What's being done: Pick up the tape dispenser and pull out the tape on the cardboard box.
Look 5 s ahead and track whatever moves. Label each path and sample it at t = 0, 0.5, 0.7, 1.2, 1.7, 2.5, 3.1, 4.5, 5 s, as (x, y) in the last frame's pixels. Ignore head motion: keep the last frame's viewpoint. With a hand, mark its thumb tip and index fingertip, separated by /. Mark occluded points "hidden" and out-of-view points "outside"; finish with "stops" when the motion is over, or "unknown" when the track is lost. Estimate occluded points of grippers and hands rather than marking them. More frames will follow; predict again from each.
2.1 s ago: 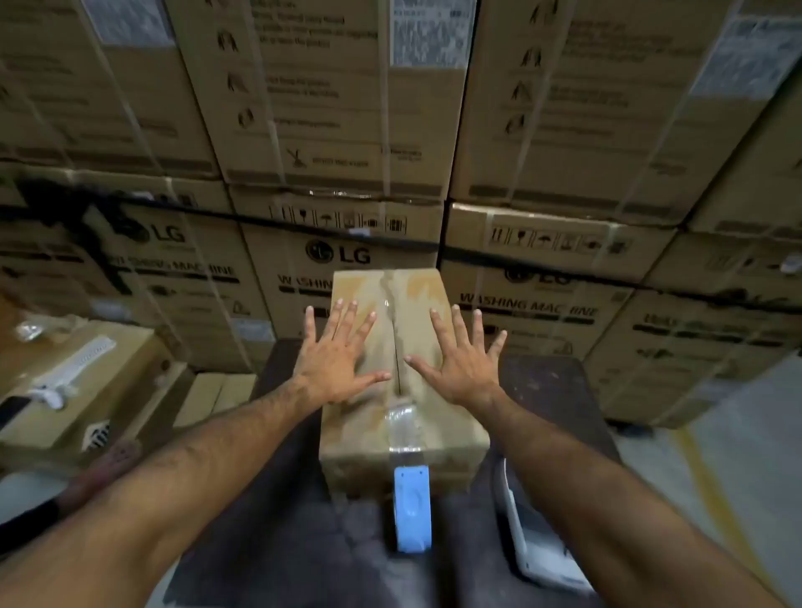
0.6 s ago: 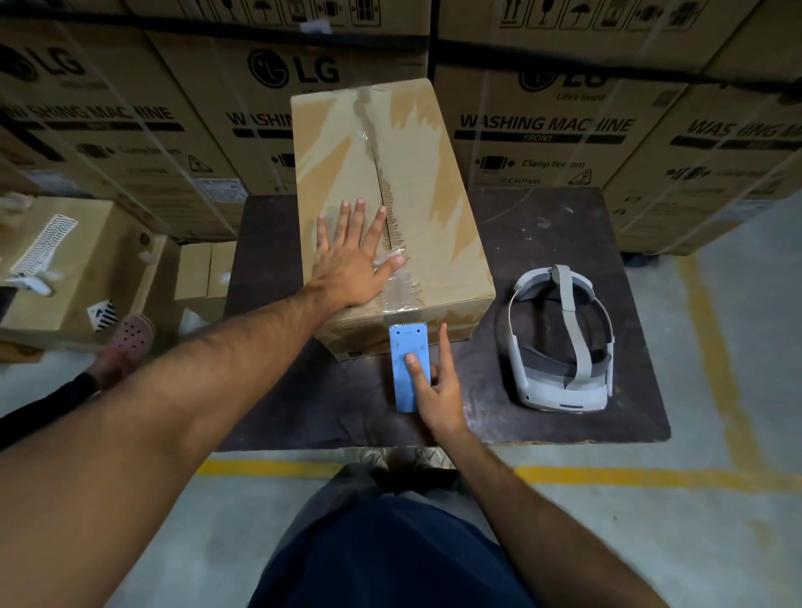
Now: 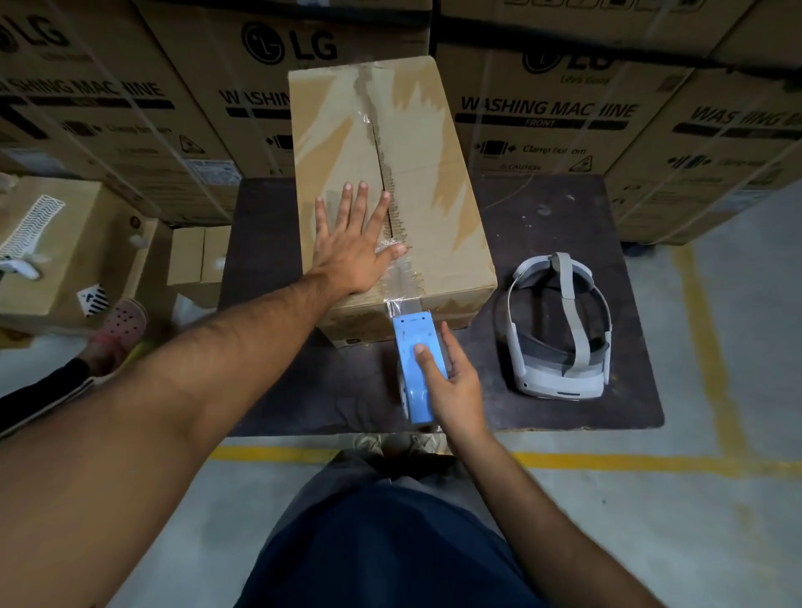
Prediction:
blue tape dispenser with clear tape roll: (420, 366) (423, 382) (421, 378) (412, 392) (418, 369) (430, 364) (429, 354) (422, 286) (389, 227)
left hand: (401, 239)/(382, 190) (402, 240)/(382, 190) (402, 239)/(381, 189) (400, 237)/(378, 187) (396, 240)/(381, 185) (409, 299)/(395, 235) (422, 294)/(400, 224) (407, 320)/(374, 229) (362, 253)/(349, 181)
right hand: (419, 345)/(441, 322) (421, 366)/(438, 338) (416, 353)/(434, 332) (417, 359)/(425, 349) (418, 347)/(448, 315) (435, 344)/(458, 305) (435, 337)/(457, 296) (425, 279)/(459, 229) (391, 206)/(417, 153)

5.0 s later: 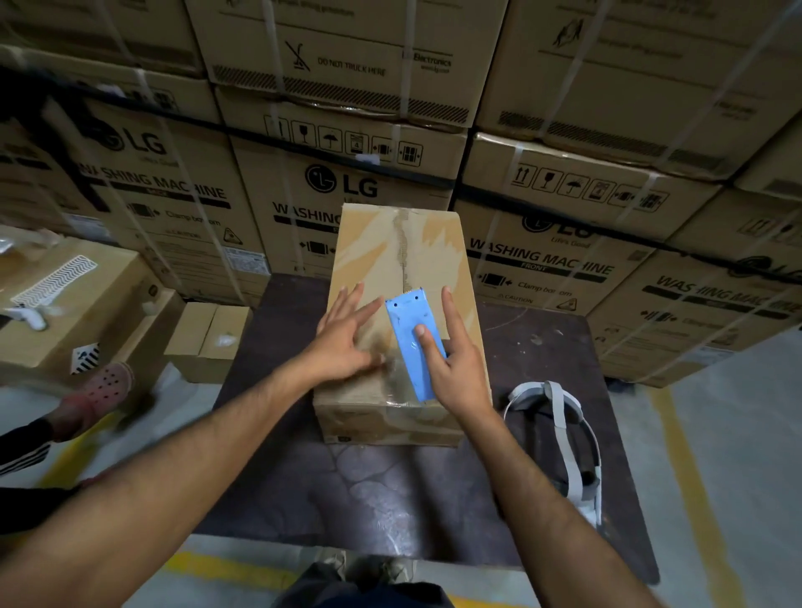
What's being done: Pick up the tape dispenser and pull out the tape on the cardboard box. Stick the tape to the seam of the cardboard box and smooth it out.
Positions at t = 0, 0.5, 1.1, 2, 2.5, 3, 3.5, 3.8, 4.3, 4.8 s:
blue tape dispenser with clear tape roll: (416, 343) (401, 328) (402, 314) (433, 313) stops
left hand: (383, 360)/(381, 297) (386, 345)/(387, 311) (414, 340)/(393, 327) (419, 273)/(422, 270) (422, 271)/(425, 267) (430, 279)/(430, 264) (425, 288)/(424, 265) stops
right hand: (420, 327)/(445, 289) (417, 303)/(425, 273) (397, 310)/(414, 276) (428, 289)/(434, 262) (435, 295)/(438, 262) (447, 276)/(444, 264) (446, 302)/(456, 271) (449, 293)/(448, 279) (449, 285)/(446, 284) (438, 299)/(446, 299)

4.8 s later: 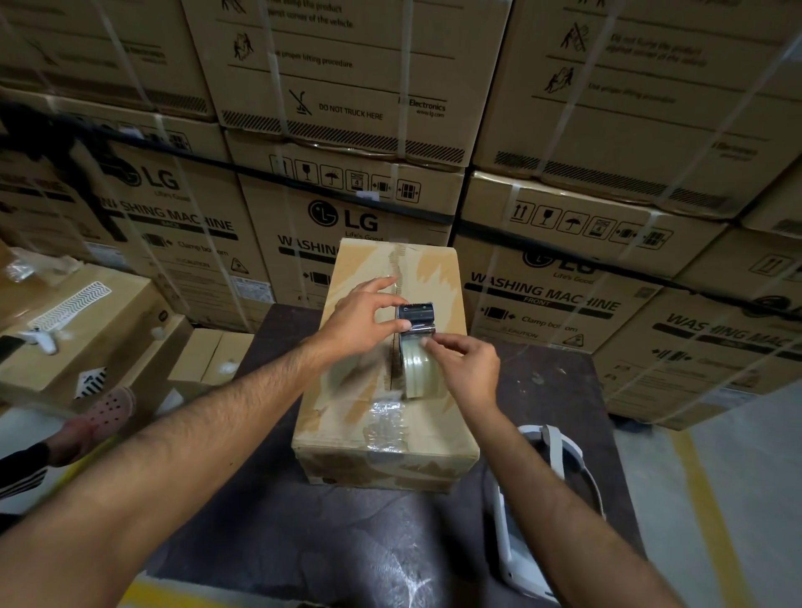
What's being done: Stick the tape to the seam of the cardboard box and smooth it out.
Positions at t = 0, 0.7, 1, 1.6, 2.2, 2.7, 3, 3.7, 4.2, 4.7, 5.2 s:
left hand: (409, 324)/(407, 301) (408, 324)/(403, 300) (407, 319)/(402, 300) (409, 329)/(403, 300) (413, 331)/(403, 297) (414, 338)/(405, 299) (410, 343)/(405, 299) (413, 334)/(404, 301) (412, 326)/(405, 302) (412, 334)/(406, 304) (413, 333)/(407, 304)
right hand: (423, 339)/(432, 339) (422, 338)/(430, 338) (424, 338)/(429, 341) (425, 335)/(431, 339) (426, 332)/(434, 335) (424, 330)/(427, 322) (424, 331)/(425, 321) (423, 329)/(437, 327) (427, 324)/(436, 324) (428, 326)/(435, 327) (427, 329)/(431, 329)

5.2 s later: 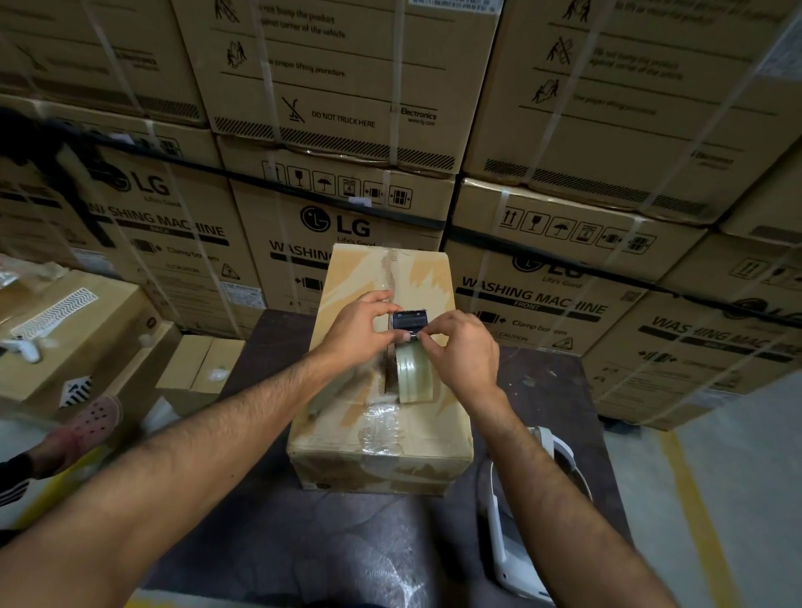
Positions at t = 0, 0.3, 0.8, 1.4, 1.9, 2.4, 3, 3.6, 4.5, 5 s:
right hand: (421, 332)/(425, 333) (425, 334)/(435, 332) (418, 346)/(432, 339) (425, 340)/(432, 337) (429, 338)/(433, 339) (436, 335)/(435, 343) (433, 343)/(433, 341) (433, 340)/(434, 339) (436, 339)/(436, 342) (436, 338)/(435, 354)

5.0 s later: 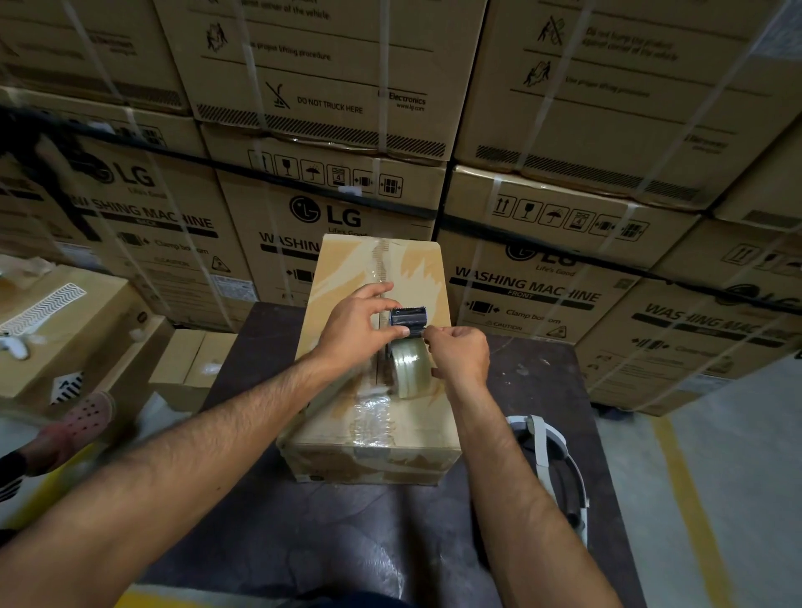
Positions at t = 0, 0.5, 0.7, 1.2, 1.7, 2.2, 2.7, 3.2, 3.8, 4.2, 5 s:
left hand: (404, 330)/(397, 303) (405, 335)/(394, 307) (405, 338)/(393, 309) (410, 337)/(393, 306) (412, 334)/(406, 296) (414, 331)/(413, 331) (412, 332)/(410, 331) (415, 348)/(402, 361) (418, 345)/(397, 377) (415, 345)/(393, 379) (413, 370)/(395, 391)
right hand: (426, 329)/(425, 344) (426, 327)/(429, 343) (424, 325)/(423, 337) (423, 318)/(430, 331) (428, 315)/(430, 329) (429, 317)/(423, 325) (421, 329)/(420, 322) (428, 322)/(431, 321) (432, 325)/(439, 322) (429, 326)/(430, 326) (454, 263)/(457, 257)

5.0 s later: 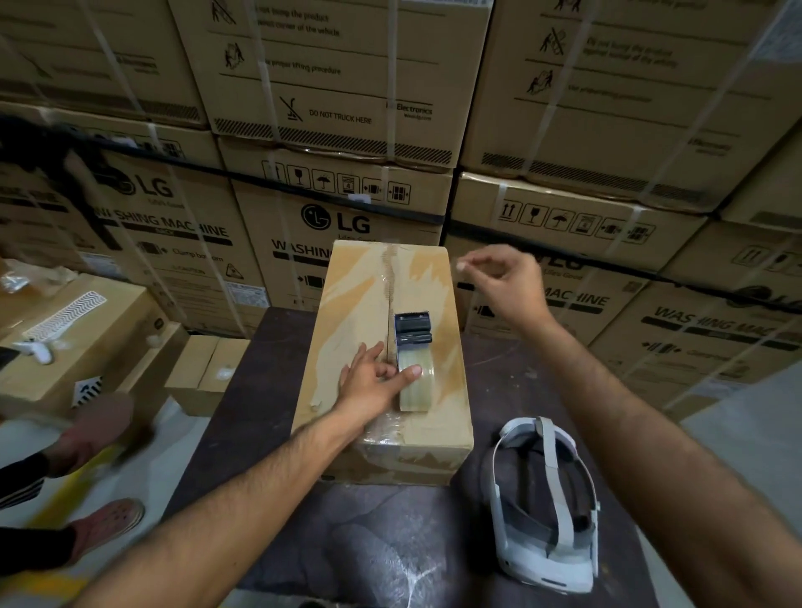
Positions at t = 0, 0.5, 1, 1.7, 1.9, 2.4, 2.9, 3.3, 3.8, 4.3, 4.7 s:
left hand: (421, 368)/(404, 389) (425, 367)/(406, 388) (424, 377)/(408, 389) (429, 382)/(409, 388) (430, 378)/(409, 386) (429, 378)/(416, 346) (427, 363)/(430, 363) (423, 360)/(428, 359) (434, 372)/(432, 357) (427, 372)/(408, 360) (427, 369)/(403, 395)
right hand: (461, 265)/(463, 259) (426, 351)/(424, 331) (417, 347)/(420, 337) (417, 341)/(420, 340) (426, 336)/(430, 318) (428, 357)/(429, 346) (425, 363)/(428, 359) (432, 366)/(425, 356) (467, 338)/(468, 330) (553, 327)/(549, 318) (535, 346)/(530, 340)

